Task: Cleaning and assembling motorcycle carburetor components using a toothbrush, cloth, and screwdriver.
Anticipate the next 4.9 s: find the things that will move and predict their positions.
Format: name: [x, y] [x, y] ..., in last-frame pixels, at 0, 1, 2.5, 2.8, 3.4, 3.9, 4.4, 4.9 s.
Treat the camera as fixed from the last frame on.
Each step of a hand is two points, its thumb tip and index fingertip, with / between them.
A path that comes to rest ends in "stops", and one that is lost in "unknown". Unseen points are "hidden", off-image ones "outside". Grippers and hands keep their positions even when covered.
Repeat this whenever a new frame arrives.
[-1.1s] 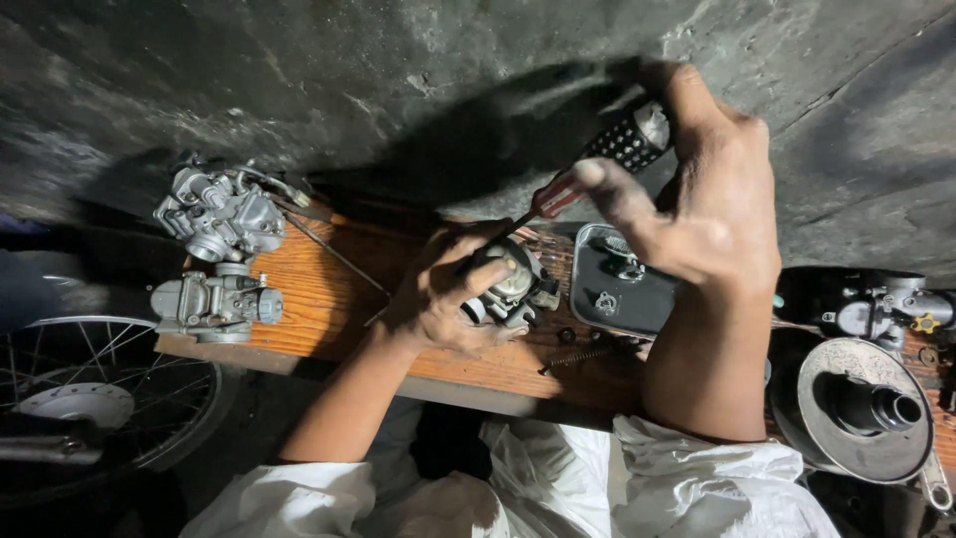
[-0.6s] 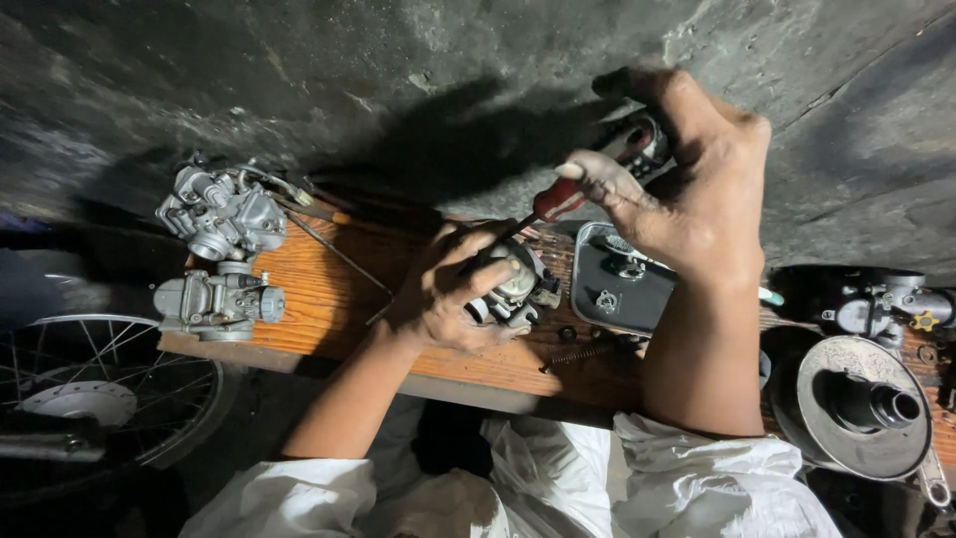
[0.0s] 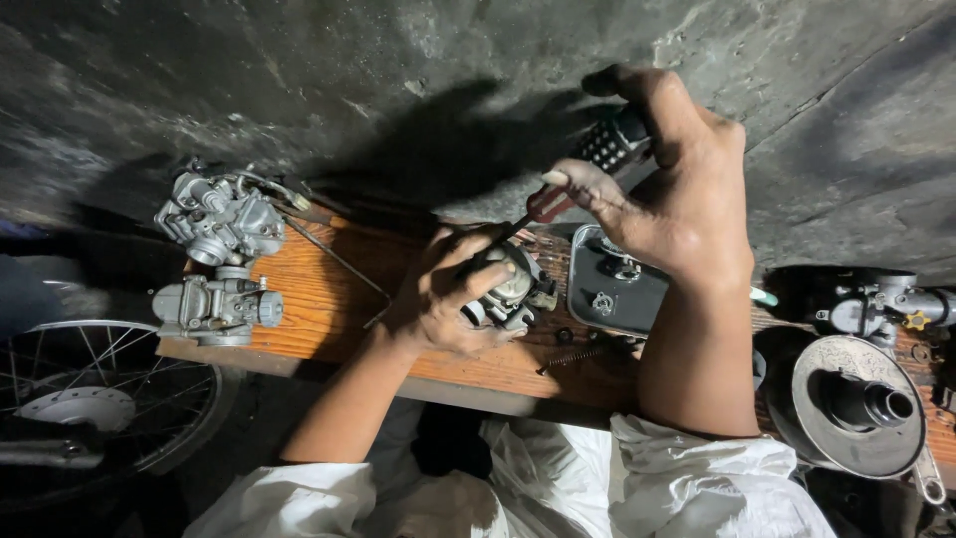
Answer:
right hand: [551, 169]/[604, 88] [551, 169]/[596, 91] [620, 180]/[613, 48] [568, 167]/[611, 75] [571, 165]/[604, 52] [588, 160]/[603, 66] [571, 167]/[602, 65] [583, 167]/[620, 72]

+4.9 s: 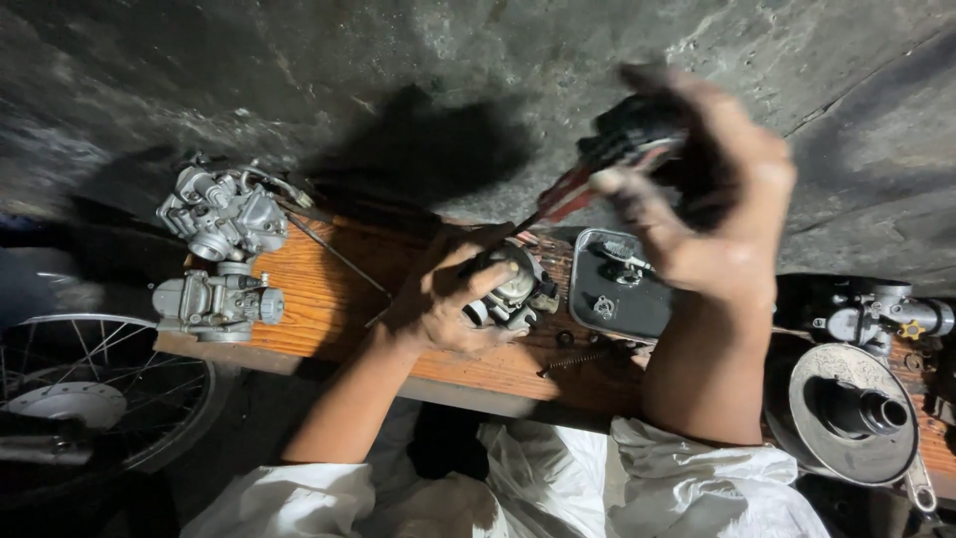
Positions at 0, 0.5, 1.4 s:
screwdriver with stars-and-stripes handle: [577, 187] [637, 202] [585, 206]
right hand: [597, 171]/[636, 78] [686, 178]/[720, 86] [614, 182]/[633, 105]

